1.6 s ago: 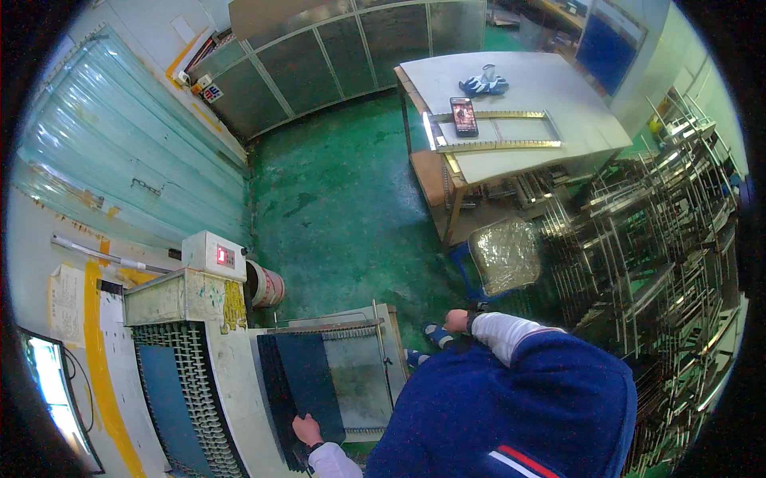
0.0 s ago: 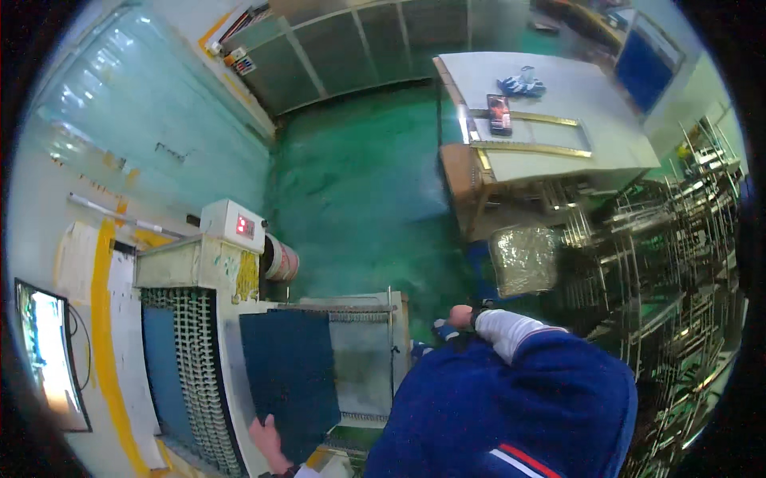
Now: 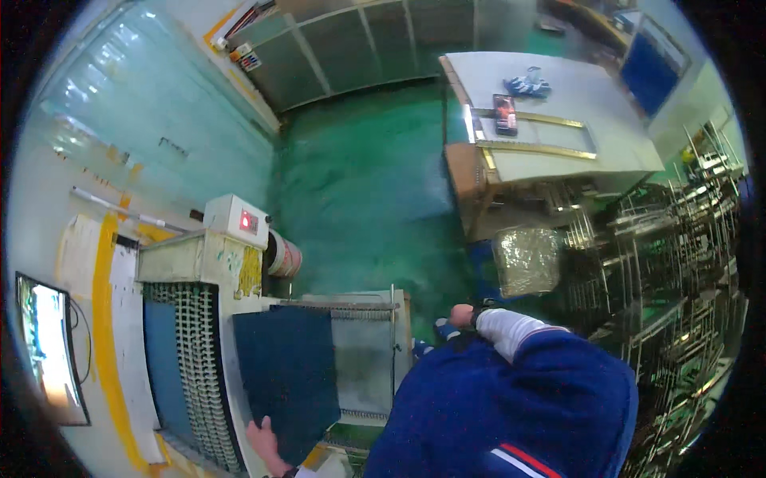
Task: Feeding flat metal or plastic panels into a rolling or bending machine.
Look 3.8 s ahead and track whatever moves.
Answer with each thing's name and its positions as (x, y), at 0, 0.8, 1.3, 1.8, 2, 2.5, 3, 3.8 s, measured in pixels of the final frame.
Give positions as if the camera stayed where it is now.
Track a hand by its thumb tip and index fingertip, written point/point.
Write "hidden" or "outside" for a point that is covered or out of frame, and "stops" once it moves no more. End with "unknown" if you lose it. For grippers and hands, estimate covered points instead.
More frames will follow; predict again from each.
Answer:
blue flat panel: (288, 380) (214, 414) (185, 400) (176, 401) (177, 402) (179, 377) stops
left hand: (268, 420)/(259, 418) (283, 437)/(281, 429) (237, 395)/(246, 385) (232, 392)/(236, 382) (231, 389)/(235, 380) (228, 391)/(238, 380) (280, 379)/(278, 378) (308, 385)/(293, 379)
right hand: (450, 323)/(456, 322) (447, 316)/(452, 312) (463, 313)/(460, 311) (457, 317)/(460, 314) (457, 313)/(460, 313) (456, 315)/(461, 314) (454, 322)/(462, 318) (453, 324)/(458, 324)

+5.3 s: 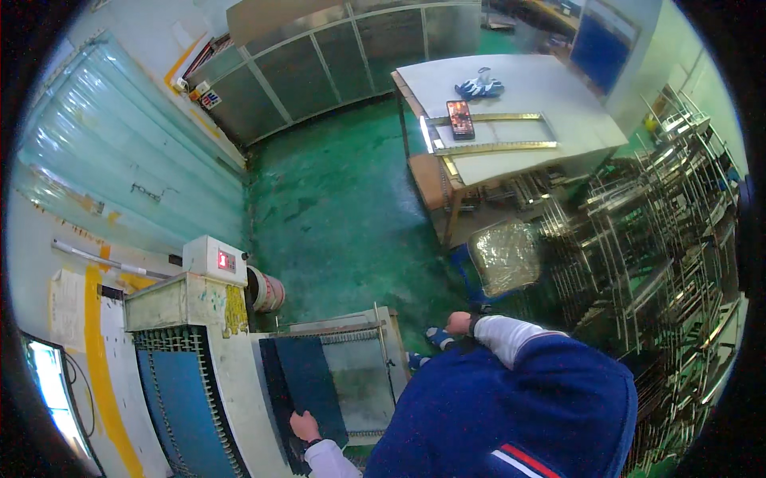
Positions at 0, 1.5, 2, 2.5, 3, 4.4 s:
blue flat panel: (310, 388) (310, 389) (309, 389) (310, 388) (310, 389) (279, 408)
left hand: (307, 413)/(299, 413) (306, 415)/(299, 413) (305, 415)/(297, 414) (305, 415)/(296, 412) (305, 414)/(296, 414) (267, 450)/(258, 451)

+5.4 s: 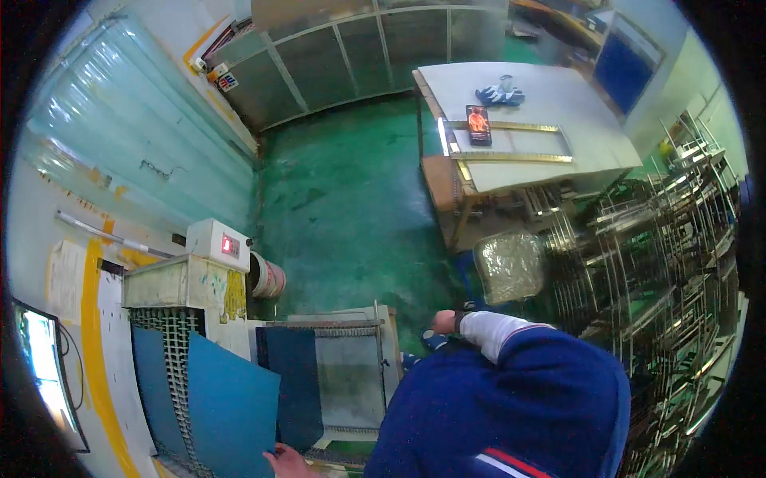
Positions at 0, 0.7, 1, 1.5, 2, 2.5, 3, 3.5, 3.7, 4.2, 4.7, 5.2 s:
blue flat panel: (231, 409) (227, 401) (218, 401) (213, 400) (192, 413) (155, 430) (149, 413) (178, 391) stops
left hand: (266, 455)/(266, 448) (253, 443)/(252, 437) (248, 439)/(252, 433) (241, 438)/(243, 432) (253, 430)/(252, 429) (233, 426)/(239, 418) (219, 414)/(231, 403) (220, 414)/(233, 402) (261, 408)/(266, 408) (280, 408)/(272, 406) (285, 410)/(279, 410) (288, 406)/(281, 407)
right hand: (437, 328)/(438, 327) (440, 332)/(443, 331) (441, 332)/(445, 332) (440, 334)/(444, 333) (442, 328)/(446, 327) (445, 329)/(451, 328) (445, 328)/(450, 326) (443, 334)/(450, 333) (436, 334)/(445, 333) (439, 337)/(446, 338) (441, 339)/(445, 338) (439, 342)/(444, 344)

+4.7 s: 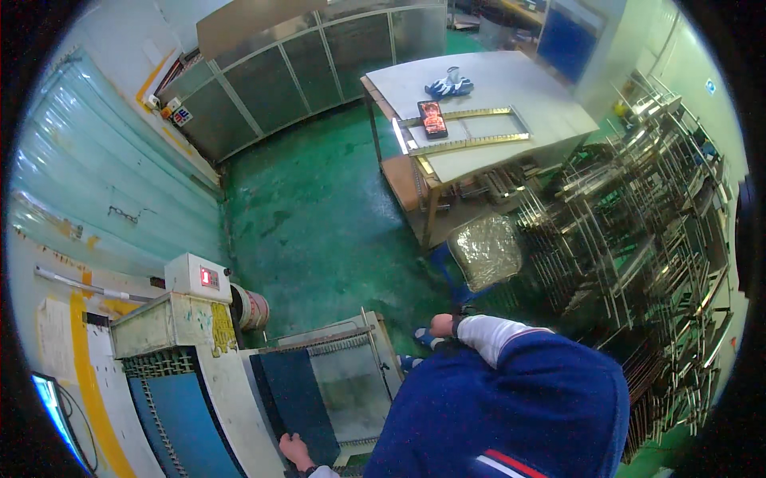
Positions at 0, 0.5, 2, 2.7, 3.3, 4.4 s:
left hand: (297, 438)/(291, 439) (299, 433)/(293, 435) (308, 433)/(299, 435) (307, 434)/(297, 436) (302, 434)/(290, 437) (276, 454)/(267, 455)
right hand: (433, 334)/(438, 332) (432, 337)/(437, 338) (439, 312)/(443, 310) (442, 317)/(448, 315) (445, 323)/(451, 323) (442, 329)/(448, 327)

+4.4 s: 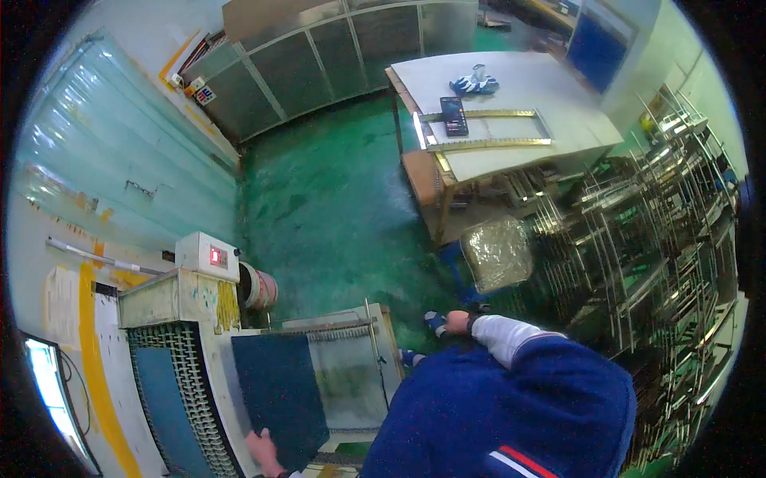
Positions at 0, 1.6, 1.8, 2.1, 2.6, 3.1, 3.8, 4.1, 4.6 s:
blue flat panel: (279, 398) (230, 423) (227, 423) (215, 418) (210, 415) (206, 408) (202, 409) stops
left hand: (266, 434)/(257, 434) (266, 436)/(266, 431) (260, 441)/(258, 435) (245, 435)/(247, 428) (240, 437)/(244, 427) (236, 437)/(242, 427) (231, 435)/(236, 424) stops
right hand: (443, 329)/(450, 327) (442, 314)/(444, 312) (440, 316)/(443, 316) stops

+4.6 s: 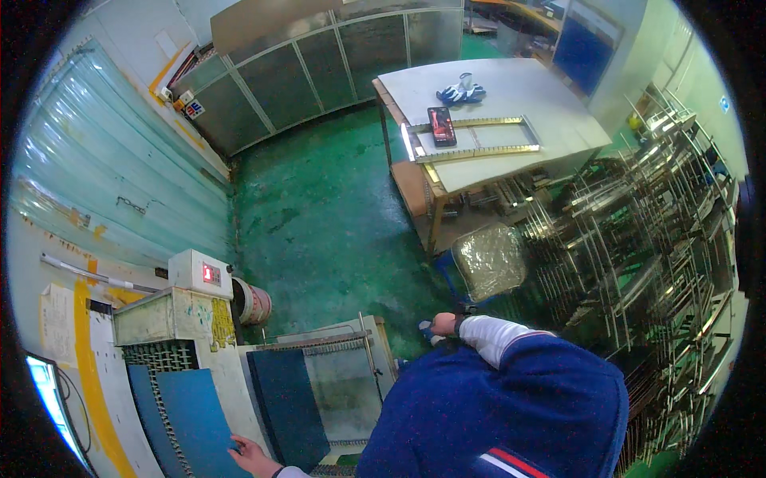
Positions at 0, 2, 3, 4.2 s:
blue flat panel: (196, 424) (188, 429) (172, 419) (172, 419)
left hand: (228, 449)/(231, 439) (220, 457)/(220, 458) (222, 445)/(214, 447) (297, 437)/(276, 434)

